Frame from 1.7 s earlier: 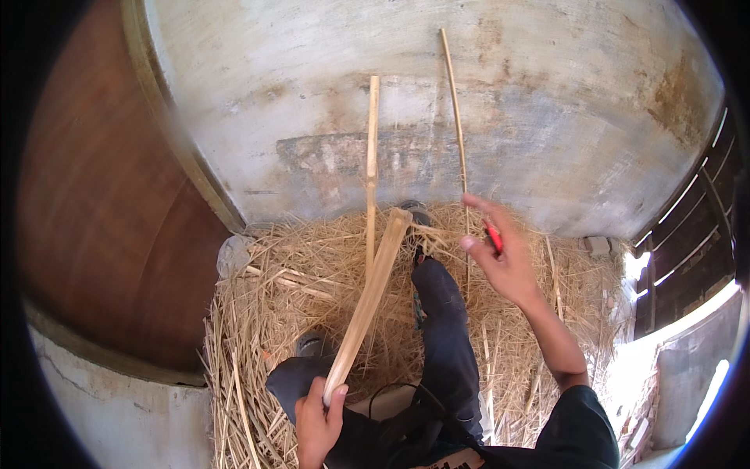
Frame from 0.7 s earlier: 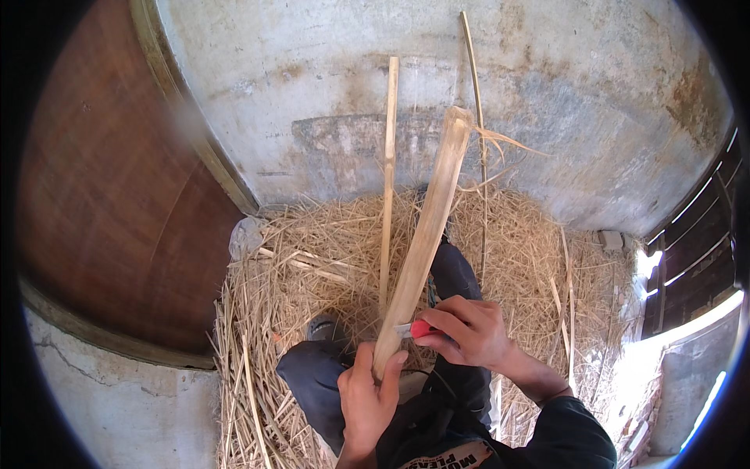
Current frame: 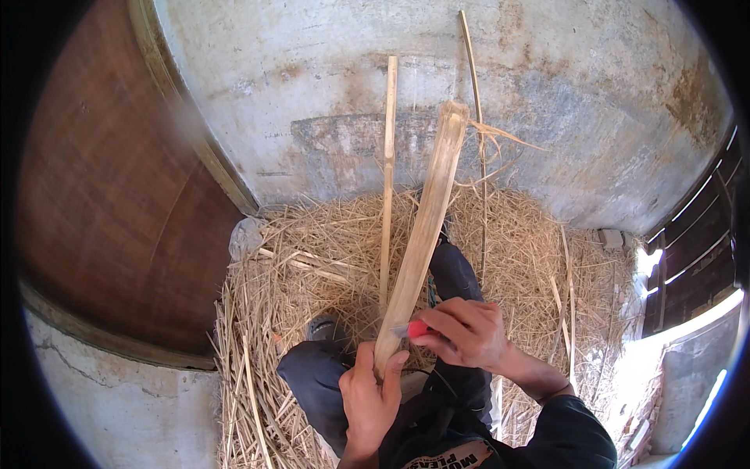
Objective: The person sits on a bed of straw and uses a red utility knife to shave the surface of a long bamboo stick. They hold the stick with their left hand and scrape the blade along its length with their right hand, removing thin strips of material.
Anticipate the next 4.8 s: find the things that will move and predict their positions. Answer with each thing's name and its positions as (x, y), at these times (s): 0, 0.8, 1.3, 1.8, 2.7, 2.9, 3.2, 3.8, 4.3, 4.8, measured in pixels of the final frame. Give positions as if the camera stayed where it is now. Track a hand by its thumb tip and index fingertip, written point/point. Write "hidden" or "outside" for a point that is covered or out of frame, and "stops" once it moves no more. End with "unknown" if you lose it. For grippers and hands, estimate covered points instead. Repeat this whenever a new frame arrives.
wide split bamboo stick: (425, 240) (430, 259) (424, 268) (426, 254) (436, 279) (437, 299) (426, 260) (432, 256) (430, 296) (421, 253)
red utility knife: (418, 329) (445, 285) (440, 312) (422, 332) (461, 259) (504, 233) (423, 335) (427, 328) (487, 243) (446, 326)
left hand: (403, 352)/(387, 354) (405, 363)/(389, 369) (398, 365)/(387, 371) (399, 357)/(394, 361) (403, 375)/(396, 380) (401, 386)/(394, 388) (398, 360)/(392, 365) (404, 360)/(391, 366) (402, 385)/(389, 389) (398, 344)/(388, 339)
right hand: (415, 340)/(425, 312) (444, 290)/(453, 271) (431, 322)/(441, 299) (417, 344)/(428, 318) (458, 268)/(466, 253) (483, 243)/(490, 230) (420, 344)/(429, 321) (422, 337)/(432, 314) (479, 243)/(484, 233) (419, 332)/(417, 312)

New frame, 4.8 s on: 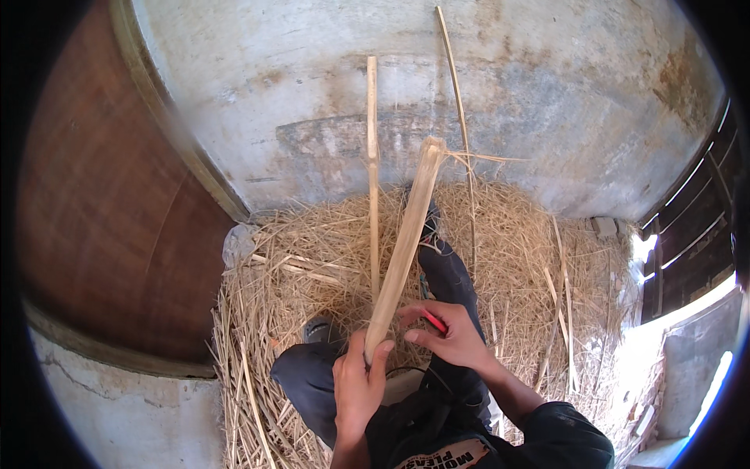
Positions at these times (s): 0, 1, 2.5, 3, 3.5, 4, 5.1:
wide split bamboo stick: (405, 251) (410, 250) (398, 303) (400, 304) (404, 305) (398, 318) (401, 313)
red utility knife: (435, 322) (427, 334) (494, 276) (432, 317) (426, 316) (428, 294) (420, 327)
left hand: (387, 342)/(377, 338) (392, 341)/(382, 338) (408, 333)/(392, 322) (408, 345)/(389, 321) (411, 345)/(392, 319) (408, 353)/(391, 333) (398, 351)/(408, 344)
right hand: (408, 330)/(405, 310) (398, 340)/(399, 331) (460, 278)/(470, 242) (427, 330)/(434, 301) (422, 325)/(431, 298) (425, 300)/(437, 279) (413, 340)/(423, 309)

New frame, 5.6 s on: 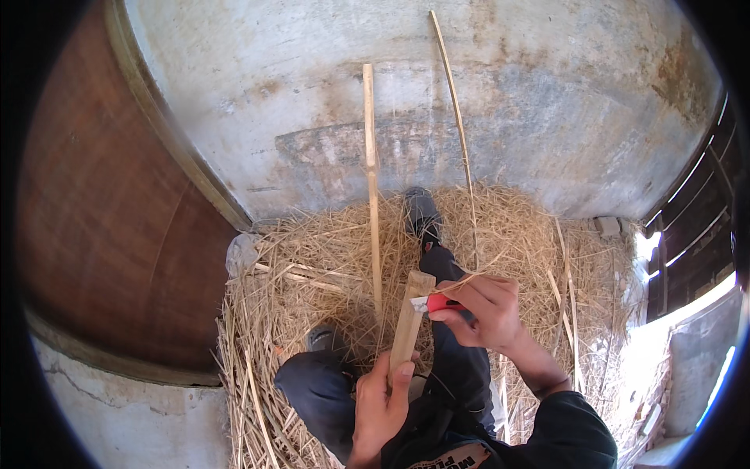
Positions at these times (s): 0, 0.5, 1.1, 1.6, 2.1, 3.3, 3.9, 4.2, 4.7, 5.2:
wide split bamboo stick: (407, 331) (401, 328) (405, 332) (404, 331) (378, 323) (392, 330) (388, 330) (372, 331) (360, 325) (395, 324)
red utility knife: (437, 304) (427, 322) (434, 307) (444, 302) (491, 311) (454, 284) (453, 278) (484, 260) (591, 197) (452, 298)
left hand: (407, 363)/(410, 356) (399, 361)/(409, 365) (402, 369)/(412, 380) (405, 367)/(400, 371) (388, 350)/(377, 361) (394, 359)/(388, 363) (383, 362)/(391, 370) (372, 361)/(377, 363) (357, 356)/(365, 370) (396, 350)/(387, 355)
right hand: (429, 318)/(439, 296) (422, 332)/(430, 308) (423, 313)/(437, 293) (430, 311)/(441, 293) (456, 336)/(444, 318) (424, 292)/(421, 292) (420, 290)/(413, 306) (452, 265)/(443, 273) (577, 198)/(579, 195) (431, 300)/(430, 263)

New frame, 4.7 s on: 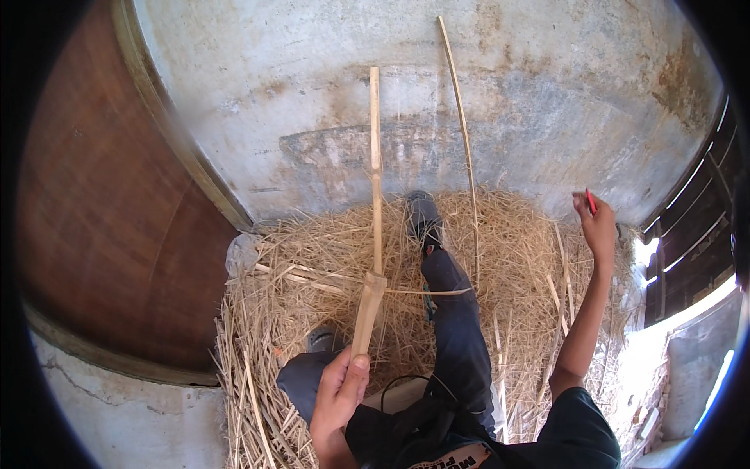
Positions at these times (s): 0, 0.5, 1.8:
wide split bamboo stick: (364, 326) (399, 325) (393, 324)
red utility knife: (591, 202) (456, 299) (431, 323)
left hand: (362, 356)/(369, 371) (400, 351)/(390, 356) (383, 354)/(391, 376)
right hand: (578, 203)/(579, 199) (436, 301)/(435, 264) (425, 337)/(427, 307)

